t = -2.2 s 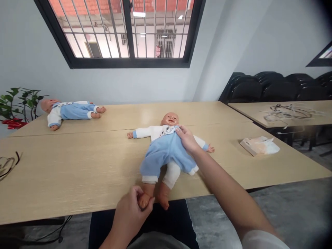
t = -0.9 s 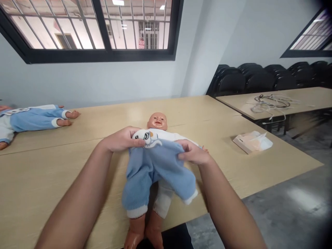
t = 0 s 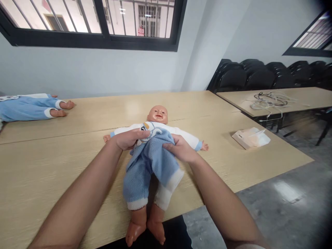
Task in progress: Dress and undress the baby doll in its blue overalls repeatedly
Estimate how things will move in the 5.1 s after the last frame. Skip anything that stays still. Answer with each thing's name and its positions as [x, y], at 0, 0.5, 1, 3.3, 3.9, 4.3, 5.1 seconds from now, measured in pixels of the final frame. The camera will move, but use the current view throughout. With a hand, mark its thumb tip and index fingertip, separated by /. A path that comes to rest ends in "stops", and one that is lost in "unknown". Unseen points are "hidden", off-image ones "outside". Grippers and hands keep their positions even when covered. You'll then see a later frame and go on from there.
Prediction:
baby doll in white top: [155, 159] [155, 159] [155, 159] [157, 139] stops
blue doll overalls: [153, 158] [150, 153] [156, 154] [175, 169] [176, 163] [178, 163] [181, 164]
left hand: [151, 133]/[156, 139] [155, 134]/[158, 135] [166, 162]/[167, 158] [170, 169]/[181, 168] [167, 158]/[165, 155] [169, 167]/[169, 169] [174, 165]/[177, 165]
right hand: [161, 144]/[158, 143] [161, 160]/[155, 138] [169, 146]/[164, 136] [183, 145]/[185, 145] [187, 150]/[183, 145] [184, 151]/[188, 148] [182, 151]/[186, 153]

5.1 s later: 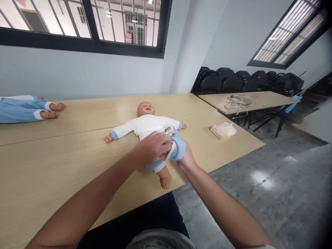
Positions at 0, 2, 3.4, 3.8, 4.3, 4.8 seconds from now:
blue doll overalls: [170, 149] hidden [161, 141] stops
left hand: [165, 149]/[167, 149] [179, 154]/[177, 145] [141, 125]/[138, 125] [150, 140]/[144, 146] [143, 134]/[146, 137] [148, 145]/[151, 143]

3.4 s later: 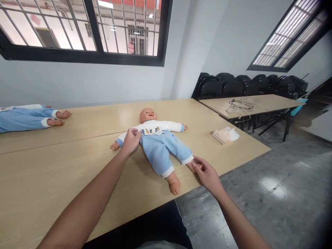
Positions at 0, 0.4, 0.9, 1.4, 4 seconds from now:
blue doll overalls: [162, 147] [163, 147] [163, 149] [163, 148] [153, 149]
left hand: [142, 131]/[139, 131] [151, 146]/[145, 152] [143, 140]/[147, 143] [148, 151]/[151, 149] unknown
right hand: [193, 162]/[192, 157] [194, 167]/[194, 159] [173, 181]/[175, 168] [194, 159]/[186, 159] [135, 188]/[142, 167]

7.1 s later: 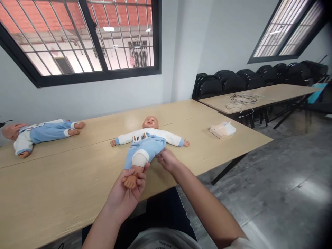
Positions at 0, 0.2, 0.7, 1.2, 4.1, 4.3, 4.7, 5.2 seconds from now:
baby doll in white top: [147, 143] [146, 143] [145, 145] [148, 149] [153, 141] stops
blue doll overalls: [146, 149] [145, 147] [144, 151] [147, 156] hidden hidden hidden [153, 142]
left hand: [136, 170]/[143, 162] [133, 169]/[141, 162] [133, 176]/[140, 168] [151, 193]/[157, 200] [156, 162]/[161, 158] [162, 164]/[165, 161] [156, 157]/[160, 154] [154, 162]/[159, 159]
right hand: [156, 152]/[158, 149] [155, 147]/[158, 148] [163, 150]/[166, 150] [154, 176]/[156, 166] unknown

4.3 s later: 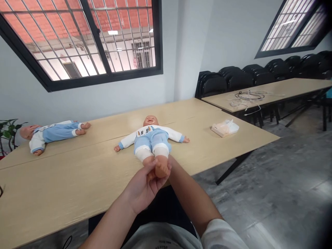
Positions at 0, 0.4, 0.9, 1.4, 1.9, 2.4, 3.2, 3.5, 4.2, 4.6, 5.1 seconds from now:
baby doll in white top: [151, 138] [150, 136] [150, 138] [153, 141] [149, 135] [151, 138] [154, 144] [151, 143] [148, 140] [152, 142] [148, 143]
blue doll overalls: hidden hidden [154, 141] [155, 146] [151, 141] [151, 142] [155, 149] [155, 148] [153, 148] [151, 147] [151, 150]
left hand: [158, 160]/[163, 158] [152, 153]/[158, 151] [152, 159]/[157, 156] [158, 166]/[161, 166] [154, 169]/[152, 159] [129, 163]/[133, 160] [138, 137]/[136, 135] [137, 135]/[137, 132] [134, 134]/[132, 132] stops

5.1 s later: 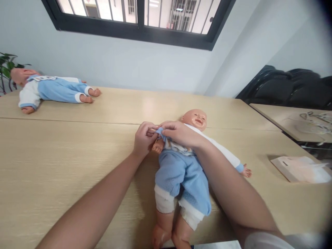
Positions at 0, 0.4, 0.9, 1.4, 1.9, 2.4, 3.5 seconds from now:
left hand: [160, 130]/[157, 130] [162, 140]/[161, 135] [159, 133]/[160, 131] [162, 136]/[161, 133] [162, 137]/[162, 134] [160, 135]/[154, 135] [153, 139]/[150, 137]
right hand: [162, 131]/[161, 135] [170, 129]/[169, 130] [171, 136]/[166, 133] [172, 134]/[169, 132] [173, 127]/[165, 126] [168, 128]/[166, 133] [160, 127]/[156, 124]

